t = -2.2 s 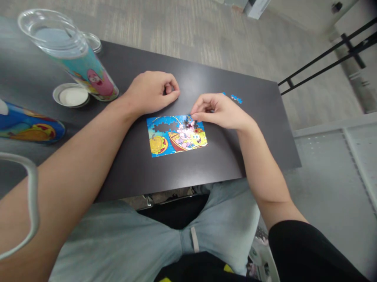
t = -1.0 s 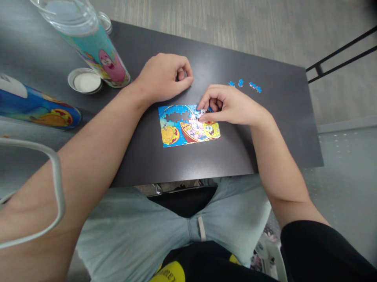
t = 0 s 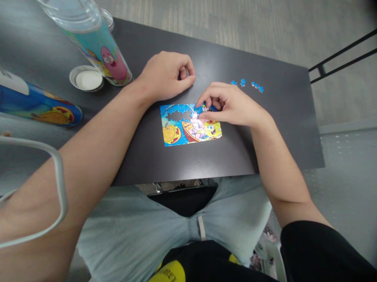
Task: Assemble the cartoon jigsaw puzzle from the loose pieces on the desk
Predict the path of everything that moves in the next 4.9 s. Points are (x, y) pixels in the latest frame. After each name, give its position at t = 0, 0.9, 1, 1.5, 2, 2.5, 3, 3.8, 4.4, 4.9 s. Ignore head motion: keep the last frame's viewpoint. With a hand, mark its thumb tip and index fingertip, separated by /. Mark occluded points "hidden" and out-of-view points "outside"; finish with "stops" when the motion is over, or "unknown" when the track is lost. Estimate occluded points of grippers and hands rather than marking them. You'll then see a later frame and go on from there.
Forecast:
blue puzzle piece with pink patch: (254, 85) (254, 85) (254, 85) (247, 86) (244, 90) (228, 99) (212, 109) hidden hidden hidden
right hand: (196, 122)/(200, 113) (268, 73)/(266, 71) (260, 83)/(260, 81) (248, 91)/(247, 91) (240, 97)/(244, 92) (221, 101)/(222, 94) (209, 114)/(211, 108) (214, 95)/(223, 92) (238, 90)/(249, 81) (229, 90)/(242, 80)

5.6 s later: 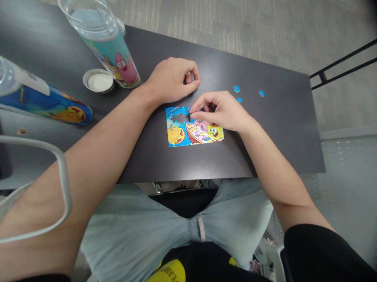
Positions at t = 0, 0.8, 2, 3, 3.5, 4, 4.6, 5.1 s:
blue puzzle piece: (262, 93) hidden (257, 91) (183, 112) (180, 121) (180, 120) hidden hidden
right hand: (186, 119)/(191, 117) (216, 80)/(220, 83) (248, 98)/(255, 91) (183, 116)/(186, 113) (181, 124)/(190, 117) (183, 125)/(188, 121) (214, 80)/(216, 81) (236, 104)/(239, 99)

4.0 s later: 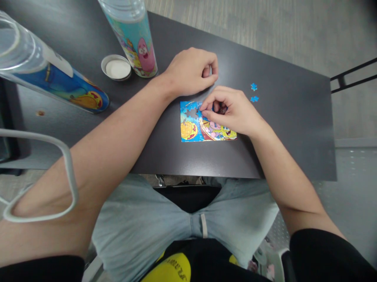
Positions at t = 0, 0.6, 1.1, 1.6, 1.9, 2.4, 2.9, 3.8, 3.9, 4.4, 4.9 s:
blue puzzle piece: (254, 99) (254, 98) (254, 97) (251, 98) (250, 100) (212, 99) (199, 108) hidden hidden hidden hidden
left hand: (218, 79)/(220, 77) (218, 79)/(215, 80) (215, 77)/(209, 78) (215, 76)/(210, 78) (219, 79)/(215, 80) (220, 80)/(217, 78) (218, 81)/(218, 81) (217, 81)/(219, 80) (217, 80)/(218, 79) (213, 78)/(209, 78) (213, 78)/(210, 78)
right hand: (197, 119)/(202, 115) (234, 74)/(235, 76) (251, 102)/(255, 97) (249, 99)/(251, 97) (244, 106)/(253, 101) (206, 109)/(204, 101) (196, 112)/(200, 107) (212, 92)/(214, 94) (237, 72)/(239, 75) (248, 91)/(251, 87) (247, 93)/(249, 89)

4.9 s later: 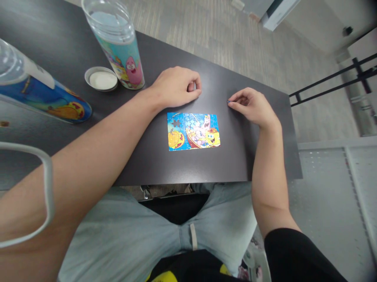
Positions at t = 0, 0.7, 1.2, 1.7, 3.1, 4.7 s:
cartoon jigsaw puzzle: (193, 132) (193, 132) (193, 132) (193, 132) (249, 120) (295, 121)
blue puzzle piece: (229, 103) (230, 102) (197, 109) (177, 121) hidden hidden
left hand: (198, 93)/(195, 92) (198, 92)/(195, 92) (203, 95)/(199, 92) (202, 93)/(200, 93) (185, 133)/(181, 130) outside
right hand: (228, 106)/(229, 103) (222, 106)/(230, 101) (188, 113)/(197, 109) (178, 124)/(177, 125) (249, 136)/(246, 121) (232, 159)/(238, 135)

